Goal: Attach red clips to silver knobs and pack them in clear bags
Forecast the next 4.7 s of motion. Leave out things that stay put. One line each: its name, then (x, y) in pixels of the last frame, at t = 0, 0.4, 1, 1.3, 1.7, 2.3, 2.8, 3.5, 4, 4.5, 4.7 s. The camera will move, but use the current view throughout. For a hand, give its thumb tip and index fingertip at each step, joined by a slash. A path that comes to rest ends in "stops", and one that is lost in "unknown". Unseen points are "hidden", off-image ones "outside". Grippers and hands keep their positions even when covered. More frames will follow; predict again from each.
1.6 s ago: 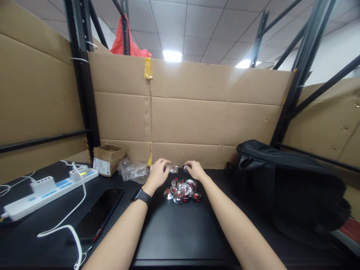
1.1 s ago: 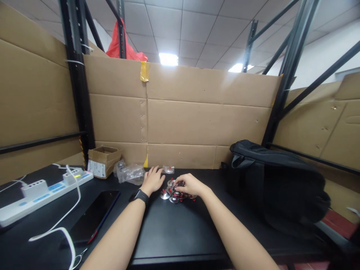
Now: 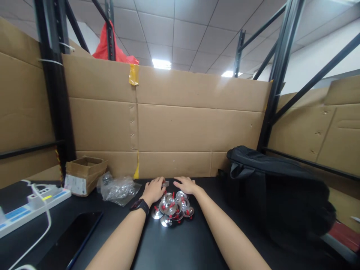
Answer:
small clear plastic bag: (165, 183) (165, 179) (179, 179) (183, 189) (172, 184) (144, 171) hidden hidden hidden hidden hidden
round silver knob: (165, 184) (169, 182) (178, 179) (176, 183) (173, 187) (174, 201) (176, 197) (177, 192) (175, 187) stops
left hand: (165, 186)/(166, 181) (164, 181)/(167, 180) (176, 173)/(179, 174) (173, 179)/(173, 177) (168, 175)/(170, 175) (144, 171)/(135, 167) (145, 174)/(139, 165) (172, 195)/(172, 196) (174, 185)/(174, 183) (173, 184)/(171, 185) (172, 184)/(170, 185)
right hand: (174, 183)/(174, 178) (173, 185)/(171, 177) (183, 179)/(181, 171) (182, 180)/(177, 179) (175, 186)/(173, 182) (171, 209)/(168, 195) (177, 196)/(171, 194) (180, 187)/(177, 185) (177, 183)/(176, 178) (170, 187)/(169, 179) (174, 182)/(170, 181)

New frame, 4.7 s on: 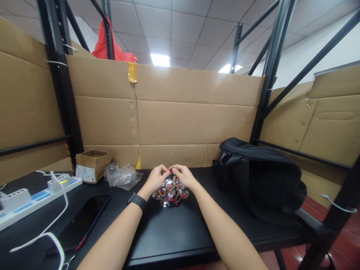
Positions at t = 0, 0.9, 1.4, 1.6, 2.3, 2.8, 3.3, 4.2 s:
round silver knob: (172, 172) (189, 179) hidden hidden hidden hidden hidden hidden
round silver knob: hidden hidden (167, 186) (170, 180) (189, 172) (191, 181) hidden hidden
round silver knob: hidden hidden hidden hidden hidden (169, 188) (176, 177) (172, 175)
small red clip: (170, 170) (158, 177) hidden hidden hidden hidden hidden hidden
left hand: (170, 172)/(168, 173) (158, 182)/(161, 178) (170, 187)/(170, 189) (170, 179)/(171, 181) (155, 180)/(157, 179) (170, 195)/(171, 194) (173, 177)/(173, 176) (170, 177)/(173, 176)
right hand: (171, 170)/(168, 170) (188, 183)/(186, 177) (184, 176)/(180, 173) (174, 179)/(172, 172) (182, 179)/(186, 173) (189, 180)/(190, 177) (170, 184)/(167, 173) (169, 175)/(168, 166)

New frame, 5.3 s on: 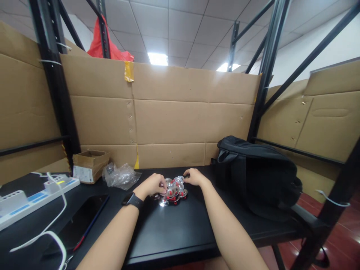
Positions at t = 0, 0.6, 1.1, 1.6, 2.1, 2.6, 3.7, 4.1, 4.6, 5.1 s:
round silver knob: (163, 187) (170, 176) (173, 172) (189, 179) (187, 178) (188, 177) hidden hidden hidden hidden
round silver knob: hidden hidden hidden hidden hidden (167, 189) (172, 174) (170, 170) (182, 174) (187, 179)
small red clip: hidden hidden (169, 171) (151, 187) hidden hidden hidden hidden hidden hidden
small red clip: hidden hidden hidden hidden hidden hidden (169, 173) (168, 169) (152, 182) hidden
left hand: (164, 193)/(166, 190) (168, 174)/(168, 176) (166, 169)/(166, 172) (147, 186)/(148, 187) (163, 196)/(167, 194) (169, 199)/(168, 196) (168, 171)/(170, 174) (173, 174)/(174, 171) (148, 182)/(150, 184) (166, 197)/(168, 193)
right hand: (183, 181)/(183, 177) (167, 181)/(166, 169) (172, 174)/(166, 168) (191, 176)/(186, 173) (189, 184)/(185, 178) (187, 183)/(185, 179) (166, 180)/(163, 169) (167, 172)/(165, 163) (180, 179)/(178, 172) (187, 185)/(184, 178)

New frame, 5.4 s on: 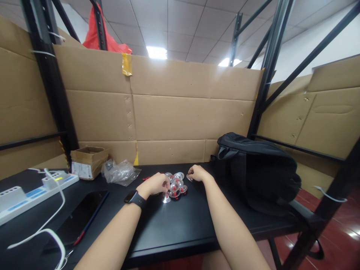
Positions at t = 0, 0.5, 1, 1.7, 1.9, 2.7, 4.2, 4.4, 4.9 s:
round silver knob: hidden hidden hidden (170, 182) (169, 181) (170, 166) (171, 165) (173, 163) (188, 175)
small red clip: hidden hidden hidden hidden hidden (167, 165) (168, 165) (167, 165) (149, 181)
left hand: (165, 191)/(169, 191) (159, 187)/(166, 186) (162, 192)/(164, 192) (170, 184)/(177, 180) (169, 182)/(174, 181) (169, 167)/(169, 166) (167, 167)/(168, 166) (163, 168)/(165, 167) (146, 183)/(147, 183)
right hand: (189, 178)/(188, 175) (188, 179)/(187, 173) (189, 181)/(187, 176) (188, 180)/(186, 175) (188, 180)/(186, 175) (171, 171)/(171, 162) (167, 174)/(165, 161) (170, 170)/(169, 158) (187, 182)/(187, 174)

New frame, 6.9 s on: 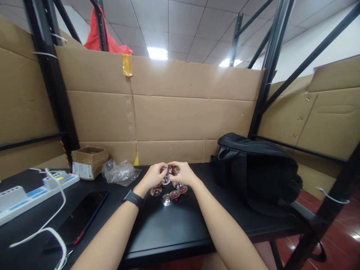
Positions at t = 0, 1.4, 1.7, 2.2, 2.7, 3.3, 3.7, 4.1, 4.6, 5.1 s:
round silver knob: (174, 170) (189, 176) hidden hidden hidden hidden hidden hidden hidden hidden
round silver knob: hidden hidden (175, 191) (178, 192) (171, 168) (188, 166) (190, 177) hidden hidden hidden
left hand: (168, 170)/(170, 171) (173, 192)/(174, 194) (175, 195)/(176, 197) (178, 192)/(178, 194) (169, 167)/(171, 167) (152, 177)/(151, 178) (163, 183)/(164, 180) (168, 186)/(172, 184) (162, 183)/(166, 183) (170, 184)/(173, 181)
right hand: (170, 177)/(166, 167) (187, 179)/(186, 173) (187, 178)/(186, 173) (187, 174)/(185, 170) (169, 173)/(168, 165) (184, 173)/(184, 164) (189, 183)/(189, 178) (188, 180)/(188, 172) (188, 178)/(188, 172) (186, 174)/(185, 168)

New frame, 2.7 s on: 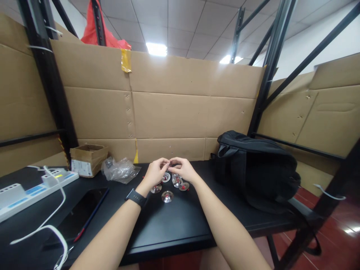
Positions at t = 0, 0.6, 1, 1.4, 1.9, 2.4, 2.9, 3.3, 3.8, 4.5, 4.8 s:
round silver knob: (171, 165) (187, 164) (189, 175) hidden hidden hidden hidden hidden hidden hidden hidden
round silver knob: hidden (166, 177) (166, 177) (168, 179) (169, 178) (169, 181) (170, 164) (172, 162) (172, 164) (189, 171) (190, 174)
small red clip: hidden hidden hidden hidden hidden hidden (169, 163) (170, 161) (169, 163) (148, 177) (149, 180)
left hand: (169, 164)/(171, 164) (152, 175)/(151, 175) (163, 180)/(164, 177) (168, 183)/(171, 181) (162, 180)/(166, 180) (170, 181)/(173, 178) (169, 163)/(169, 161) (171, 164)/(171, 163) (169, 164)/(171, 165) (147, 177)/(148, 177) (146, 184)/(150, 181)
right hand: (169, 170)/(168, 162) (184, 170)/(184, 161) (189, 180)/(189, 175) (188, 177)/(187, 170) (188, 175)/(187, 169) (186, 171)/(185, 165) (172, 170)/(170, 158) (169, 171)/(169, 157) (169, 168)/(169, 159) (185, 173)/(185, 167) (188, 179)/(188, 174)

